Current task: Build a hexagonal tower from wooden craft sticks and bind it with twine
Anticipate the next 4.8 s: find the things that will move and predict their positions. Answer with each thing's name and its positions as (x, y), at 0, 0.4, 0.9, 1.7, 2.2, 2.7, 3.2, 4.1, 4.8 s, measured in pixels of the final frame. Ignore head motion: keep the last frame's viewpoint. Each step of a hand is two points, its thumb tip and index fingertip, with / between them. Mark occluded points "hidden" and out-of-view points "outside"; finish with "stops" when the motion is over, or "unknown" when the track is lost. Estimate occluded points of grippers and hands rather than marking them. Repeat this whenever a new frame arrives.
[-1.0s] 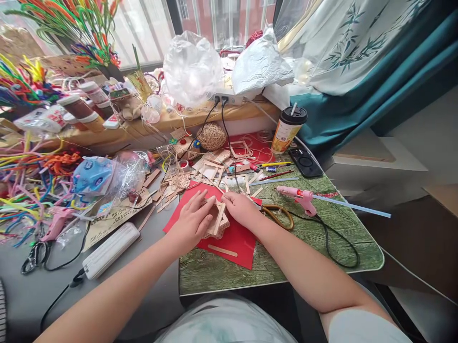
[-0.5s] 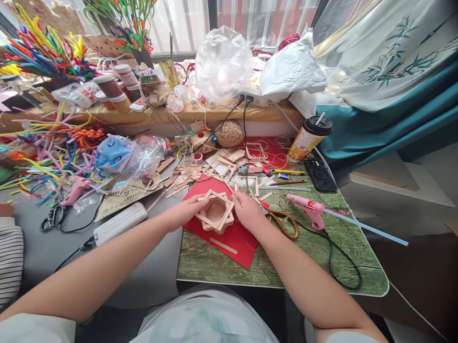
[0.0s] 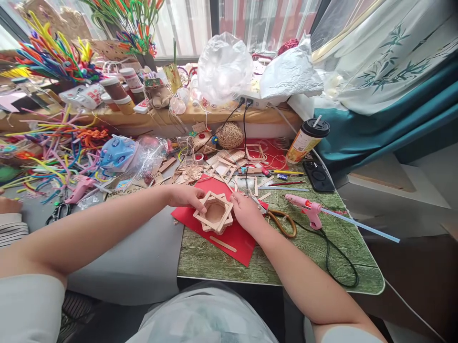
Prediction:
wooden craft-stick tower: (215, 212) (216, 214) (214, 214) (222, 205) (219, 207) (216, 212) (212, 218) (208, 217) (209, 203)
left hand: (203, 215)/(216, 206) (210, 215)/(219, 206) (210, 210)/(216, 198) (214, 195)/(215, 185) (209, 203)/(208, 185) (203, 208)/(209, 189) (194, 213)/(206, 191) (191, 208)/(204, 191) (191, 188)/(203, 180)
right hand: (233, 198)/(231, 205) (232, 198)/(231, 205) (234, 195)/(231, 205) (245, 188)/(236, 191) (240, 198)/(236, 201) (238, 196)/(237, 198) (235, 203)/(234, 205) (233, 201)/(233, 204) (232, 196)/(229, 199)

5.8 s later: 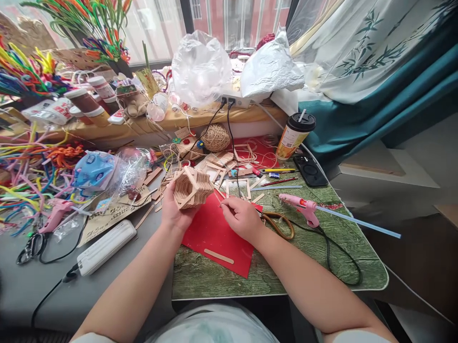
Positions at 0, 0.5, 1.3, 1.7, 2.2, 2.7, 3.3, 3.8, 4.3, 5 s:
wooden craft-stick tower: (192, 188) (199, 192) (205, 207) (207, 214) (204, 223) (203, 218) (206, 221) (200, 218) (201, 219) (201, 226)
length of jute twine: (220, 203) (220, 207) (219, 215) (223, 208) (223, 208) (226, 204) stops
left hand: (176, 180)/(185, 176) (188, 183)/(191, 180) (203, 192)/(203, 190) (206, 198)/(208, 195) (205, 206)/(208, 204) (203, 204)/(206, 203) (205, 204)/(207, 206) (192, 199)/(206, 200) (183, 205)/(197, 195) (181, 224)/(194, 196)
right hand: (224, 206)/(222, 214) (223, 212)/(222, 219) (221, 219)/(217, 219) (227, 212)/(222, 211) (229, 211)/(221, 209) (232, 207)/(225, 204) (232, 205)/(225, 204) (233, 202)/(227, 201) (232, 204)/(224, 203) (231, 207)/(223, 206)

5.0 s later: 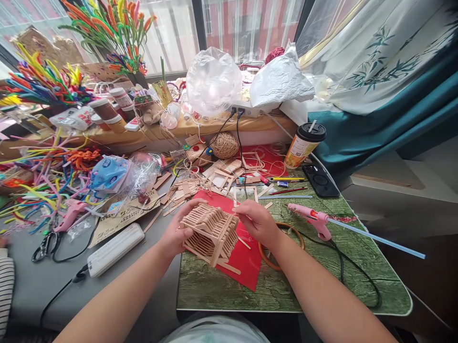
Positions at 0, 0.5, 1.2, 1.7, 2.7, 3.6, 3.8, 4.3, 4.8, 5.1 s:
wooden craft-stick tower: (210, 233) (201, 196) (195, 196) (207, 199) (213, 204) (213, 210) (215, 211) (217, 215) (211, 229) (206, 233)
length of jute twine: (233, 211) (227, 212) (228, 211) (229, 214) (228, 219) (229, 221) (230, 224) (231, 224) (225, 232) (226, 226)
long thin wooden stick: (235, 235) (235, 235) (235, 234) (236, 234) (237, 245) (240, 250) stops
left hand: (192, 231)/(204, 203) (180, 187)/(190, 179) (179, 189)/(185, 184) (197, 191)/(198, 187) (206, 192)/(208, 192) (210, 195)/(216, 197) (211, 195)/(215, 196) (215, 199)/(219, 200) (217, 214)/(217, 211) (212, 219)/(214, 216)
right hand: (240, 216)/(232, 214) (232, 216)/(226, 218) (234, 217)/(231, 222) (232, 222)/(230, 227) (233, 224)/(228, 225) (234, 226)/(227, 226) (233, 227)/(226, 227) (232, 228)/(229, 228) (227, 238)/(225, 237) (228, 234)/(228, 234)

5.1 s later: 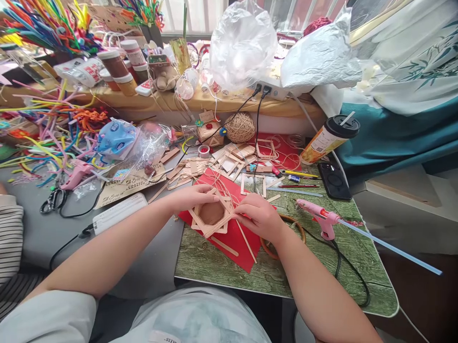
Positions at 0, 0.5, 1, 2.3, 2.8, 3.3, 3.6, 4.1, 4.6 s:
wooden craft-stick tower: (212, 213) (209, 214) (209, 213) (208, 205) (200, 172) (197, 173) (201, 174) (206, 177) (204, 177)
length of jute twine: (233, 210) (232, 207) (233, 204) (238, 198) (231, 194) (229, 193) (229, 196) stops
left hand: (221, 201)/(221, 198) (216, 199)/(219, 199) (214, 199)/(218, 196) (191, 187)/(205, 175) (177, 161)/(193, 154) (177, 164)/(186, 158) (185, 166)/(190, 161) (192, 168)/(195, 164) (189, 168)/(194, 165)
right hand: (234, 217)/(234, 217) (238, 211)/(234, 212) (240, 208)/(235, 209) (241, 204)/(233, 204) (238, 206)/(230, 206) (240, 205)/(232, 205) (238, 209)/(230, 208) (238, 213)/(231, 215) (235, 215)/(228, 216)

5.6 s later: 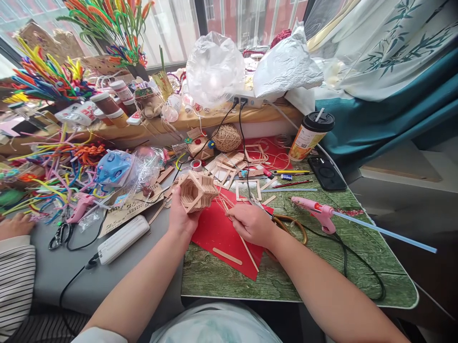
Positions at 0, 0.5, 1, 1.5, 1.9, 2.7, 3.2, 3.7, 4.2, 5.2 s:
wooden craft-stick tower: (196, 191) (207, 193) (215, 203) (211, 207) (212, 210) (207, 223) (203, 224) (205, 222) (216, 186) (221, 186)
length of jute twine: (225, 205) (228, 208) (230, 211) (230, 213) (230, 212) (230, 209) (232, 205) (230, 207) (228, 210) (236, 210)
left hand: (180, 185)/(187, 181) (197, 187)/(191, 180) (216, 197)/(211, 183) (212, 197)/(207, 181) (215, 202)/(211, 186) (209, 210)/(215, 195) (194, 217)/(206, 193) (189, 215)/(204, 190) (198, 178)/(206, 172) (210, 185)/(201, 176)
right hand: (233, 219)/(226, 219) (231, 219)/(229, 225) (233, 217)/(228, 218) (234, 218)/(231, 218) (233, 216)/(231, 217) (236, 211)/(230, 211) (240, 207)/(230, 206) (237, 210)/(228, 210) (233, 209)/(226, 209) (238, 197)/(240, 206)

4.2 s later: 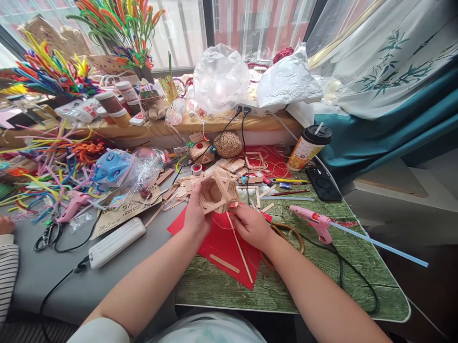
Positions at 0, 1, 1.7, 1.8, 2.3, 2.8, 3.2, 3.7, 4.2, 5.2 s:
wooden craft-stick tower: (218, 191) (223, 192) (224, 196) (223, 199) (220, 203) (223, 203) (224, 200) (219, 195) (216, 195) (211, 196)
length of jute twine: (228, 216) (237, 217) (239, 211) (239, 212) (239, 209) (241, 208) (243, 207) (239, 210) (242, 211) (237, 205)
left hand: (200, 183)/(208, 177) (212, 190)/(203, 181) (222, 205)/(208, 186) (221, 208)/(210, 188) (218, 222)/(216, 189) (221, 220)/(214, 192) (226, 216)/(214, 197) (223, 208)/(208, 192) unknown
right hand: (233, 216)/(227, 215) (239, 203)/(240, 213) (243, 202)/(242, 211) (243, 202)/(243, 213) (239, 208)/(238, 214) (241, 208)/(243, 215) (243, 203)/(244, 210) (243, 202)/(235, 197) (248, 200)/(240, 198) (247, 200)/(243, 203)

